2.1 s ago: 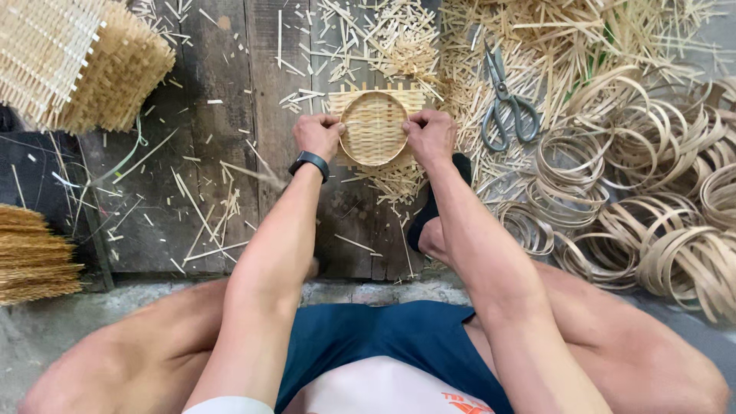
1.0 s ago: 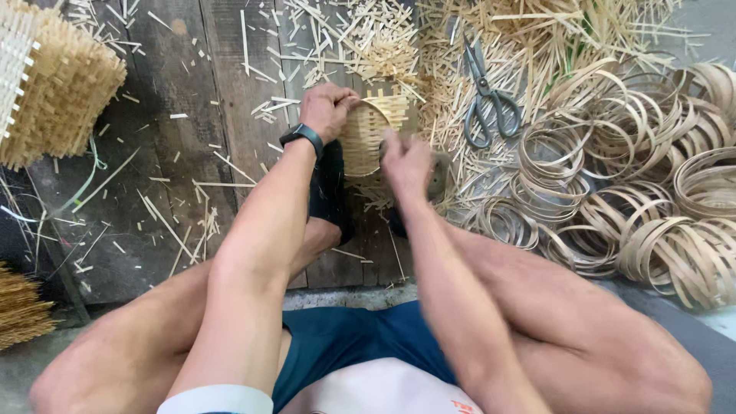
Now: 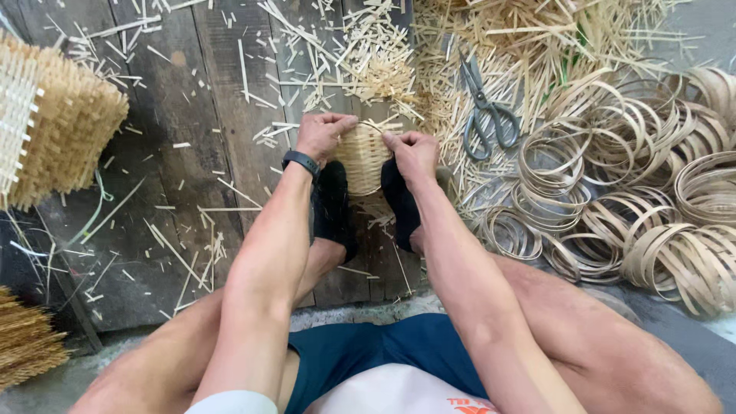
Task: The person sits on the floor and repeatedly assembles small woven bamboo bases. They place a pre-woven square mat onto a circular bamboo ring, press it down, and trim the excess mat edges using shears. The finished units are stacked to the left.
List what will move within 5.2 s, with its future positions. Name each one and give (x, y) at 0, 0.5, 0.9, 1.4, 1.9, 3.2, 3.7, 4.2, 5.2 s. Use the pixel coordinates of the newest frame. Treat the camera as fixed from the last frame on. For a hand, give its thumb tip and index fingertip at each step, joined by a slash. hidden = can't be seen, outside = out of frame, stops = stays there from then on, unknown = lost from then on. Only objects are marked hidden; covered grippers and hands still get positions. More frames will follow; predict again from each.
woven bamboo mat: (365, 155) (365, 162) (361, 168) (377, 168) (365, 162) (387, 154) stops
bamboo ring: (363, 158) (362, 159) (361, 168) (373, 172) (363, 162) (387, 154) (391, 157) stops
metal shears: (483, 107) (483, 107) (483, 107) (483, 107) (473, 129) (443, 145) (439, 145) (435, 145) (433, 144)
round wooden mold with handle: (436, 191) (436, 191) (408, 180) (373, 166) (362, 164) (384, 156) (392, 160) stops
left hand: (354, 121)/(352, 121) (336, 138)/(336, 136) (347, 153)/(332, 119) (361, 207)/(373, 193) (384, 176)/(376, 145) (405, 176)/(385, 129) (397, 177)/(390, 135) (391, 179)/(405, 140) (401, 181)/(395, 136)
right hand: (386, 135)/(392, 146) (350, 119)/(362, 123) (428, 83)/(430, 93) (501, 167)/(504, 165) (471, 162)/(480, 151) (461, 156)/(475, 143) (454, 160)/(470, 147) (458, 160)/(468, 145) (453, 151)/(466, 143)

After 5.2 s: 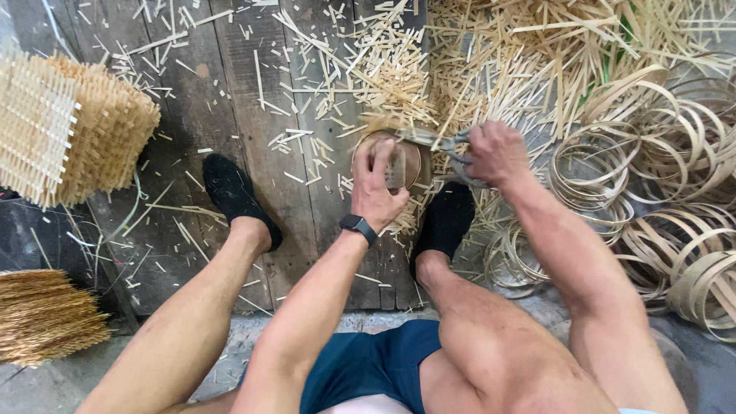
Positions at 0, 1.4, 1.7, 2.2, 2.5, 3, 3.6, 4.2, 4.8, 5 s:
woven bamboo mat: (389, 159) (389, 168) (385, 169) hidden hidden hidden hidden hidden (366, 167) (334, 167)
bamboo ring: (388, 163) (389, 171) (385, 170) (391, 167) (402, 169) (403, 174) (390, 169) (383, 172) (366, 165) (334, 167)
metal shears: (442, 144) (438, 144) (438, 145) (502, 110) (512, 111) stops
round wooden mold with handle: (391, 164) (390, 173) (386, 171) (387, 171) (397, 176) (398, 177) (388, 167) (385, 169) (396, 181) (406, 180)
left hand: (399, 186)/(390, 141) (377, 192)/(406, 167) (399, 200)/(405, 169) (401, 190)/(383, 149) (388, 143)/(387, 139) (393, 140)/(393, 139) (365, 174)/(370, 174) (368, 183)/(369, 177) (368, 161)/(369, 149) (315, 137)/(327, 147)
right hand: (466, 149)/(482, 141) (469, 149)/(478, 139) (461, 159)/(479, 142) (507, 136)/(535, 121) (435, 160)/(441, 154) (425, 156)/(428, 163) (416, 170)/(419, 172) (413, 178)/(413, 184) (388, 191)/(402, 172) (413, 189)/(415, 175)

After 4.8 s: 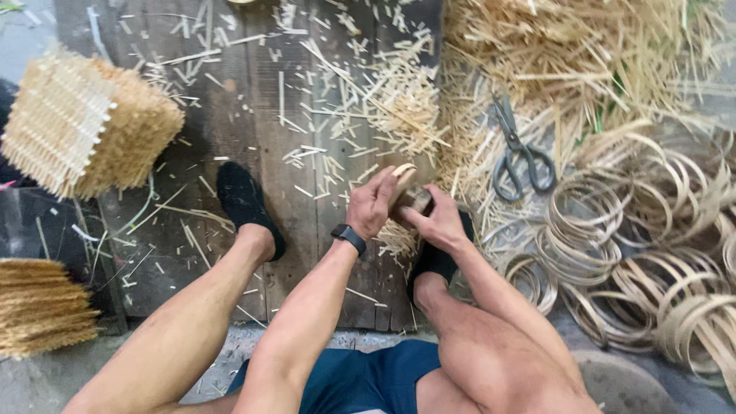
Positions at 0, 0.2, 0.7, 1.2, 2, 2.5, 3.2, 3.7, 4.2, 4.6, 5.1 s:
woven bamboo mat: (398, 182) (362, 183) outside stops
bamboo ring: (398, 181) (362, 183) outside stops
round wooden mold with handle: (412, 202) (422, 201) (421, 219) (391, 194) (398, 189) (395, 190) hidden hidden hidden hidden hidden
woven bamboo mat: hidden hidden hidden hidden (73, 107) (88, 107) (391, 183) (385, 176) stops
left hand: (389, 181)/(389, 170) (336, 156)/(344, 166) (319, 107)/(328, 122) (340, 170)/(321, 156) (96, 144)/(85, 137) (124, 143)/(113, 145) (376, 219)/(400, 195) (352, 180)/(348, 174) (350, 183)/(342, 171) (351, 182)/(340, 170) (380, 214)/(374, 206)
right hand: (404, 210)/(418, 195) (429, 210)/(430, 198) (425, 223)/(425, 214) (409, 198)/(406, 199) (425, 202)/(416, 205) (421, 204)/(414, 208) (411, 185)/(412, 178) (403, 182)/(412, 171) (401, 182)/(413, 172) (408, 182)/(415, 173) (412, 178)/(423, 169)

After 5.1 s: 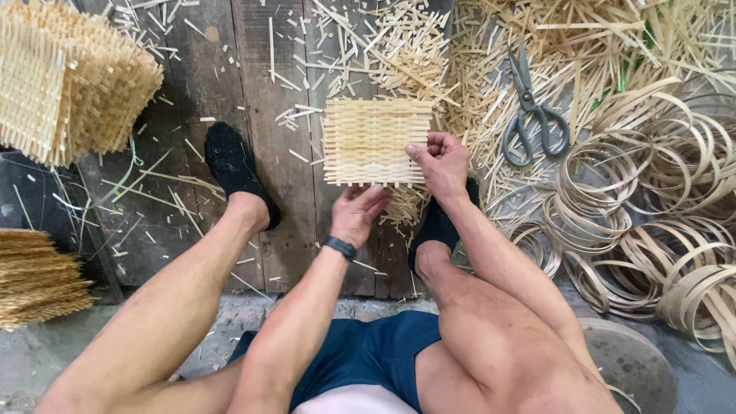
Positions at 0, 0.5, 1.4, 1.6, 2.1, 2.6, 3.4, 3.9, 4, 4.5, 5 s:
bamboo ring: hidden hidden (598, 175) (601, 178) (583, 188) (549, 257) (468, 266) (444, 235) (444, 196) (434, 204) (402, 191)
left hand: (375, 187)/(370, 178) (375, 184)/(376, 181) (409, 220)/(408, 222) (441, 236)/(436, 229) (547, 252)/(565, 212) (545, 247)/(548, 207) (443, 148)/(435, 211) (426, 148)/(442, 180) (378, 133)/(411, 147) (409, 137)/(390, 165) (365, 134)/(350, 161)
right hand: (410, 147)/(422, 137) (411, 149)/(422, 140) (630, 169)/(652, 168) (637, 173)/(644, 172) (601, 207)/(603, 216) (603, 244)/(595, 248) (464, 231)/(458, 217) (440, 206)/(449, 188) (506, 157)/(479, 153) (486, 143)/(486, 183) (449, 136)/(459, 179)

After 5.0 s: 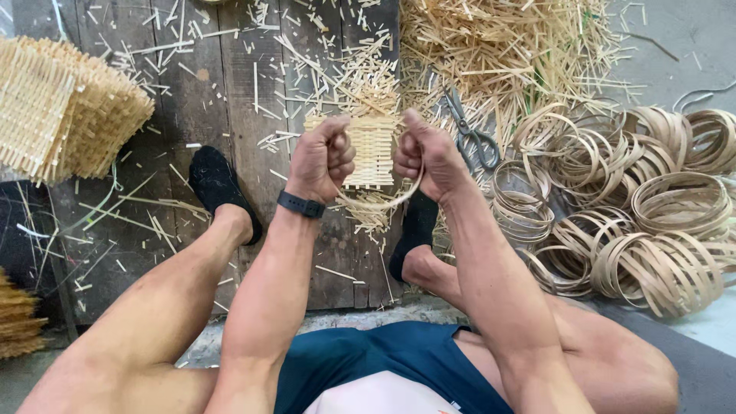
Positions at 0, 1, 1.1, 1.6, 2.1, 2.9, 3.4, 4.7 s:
woven bamboo mat: (362, 151) (362, 151) (362, 151) (347, 135) (346, 133) (354, 134) (362, 137) (349, 156)
bamboo ring: (375, 163) (351, 140) (350, 138) (348, 140) (348, 138) (351, 140) (355, 143) (346, 156)
left hand: (341, 118)/(329, 141) (313, 130)/(310, 124) (314, 134)/(312, 130) (318, 139)/(314, 132) (319, 140)/(310, 133) (329, 121)/(326, 111) (351, 108)/(352, 108) (352, 138)/(344, 126)
right hand: (409, 112)/(421, 148) (386, 131)/(389, 132) (384, 134)/(387, 134) (380, 133)/(383, 130) (379, 132)/(382, 127) (383, 136)/(387, 132) (356, 167)/(351, 184) (464, 81)/(470, 96)

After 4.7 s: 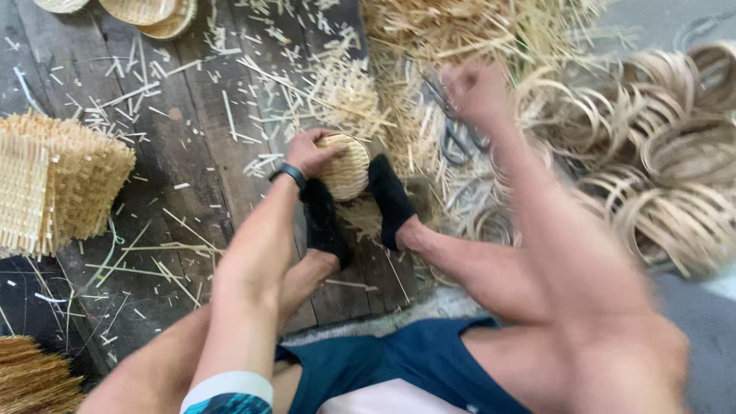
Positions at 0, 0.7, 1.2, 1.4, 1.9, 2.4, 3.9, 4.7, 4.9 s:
metal shears: (452, 124) (460, 118) (444, 149) (421, 151) (417, 140) (414, 138) (414, 145) (406, 141) (416, 140)
round wooden mold with handle: (419, 195) (349, 160) (357, 148) (355, 153) (369, 151) (372, 152) (362, 156) stops
woven bamboo mat: (343, 167) (342, 148) (352, 138) (353, 142) (369, 139) (374, 144) (362, 148) hidden hidden
bamboo ring: (340, 167) (347, 155) (354, 142) (355, 147) (369, 144) (374, 145) (362, 150) stops
left hand: (343, 149)/(334, 138) (373, 176)/(335, 138) (366, 169)/(351, 120) (382, 156)/(333, 139) (385, 161)/(354, 125) (374, 169)/(383, 127) (367, 169)/(370, 132) (382, 172)/(386, 139) (380, 171)/(383, 141)
right hand: (445, 74)/(455, 88) (464, 149)/(478, 128) (442, 166)/(460, 158) (426, 166)/(443, 145) (433, 148)/(447, 133) (431, 147)/(445, 132) (433, 145)/(446, 140) (431, 152)/(444, 134) (441, 141)/(449, 138)

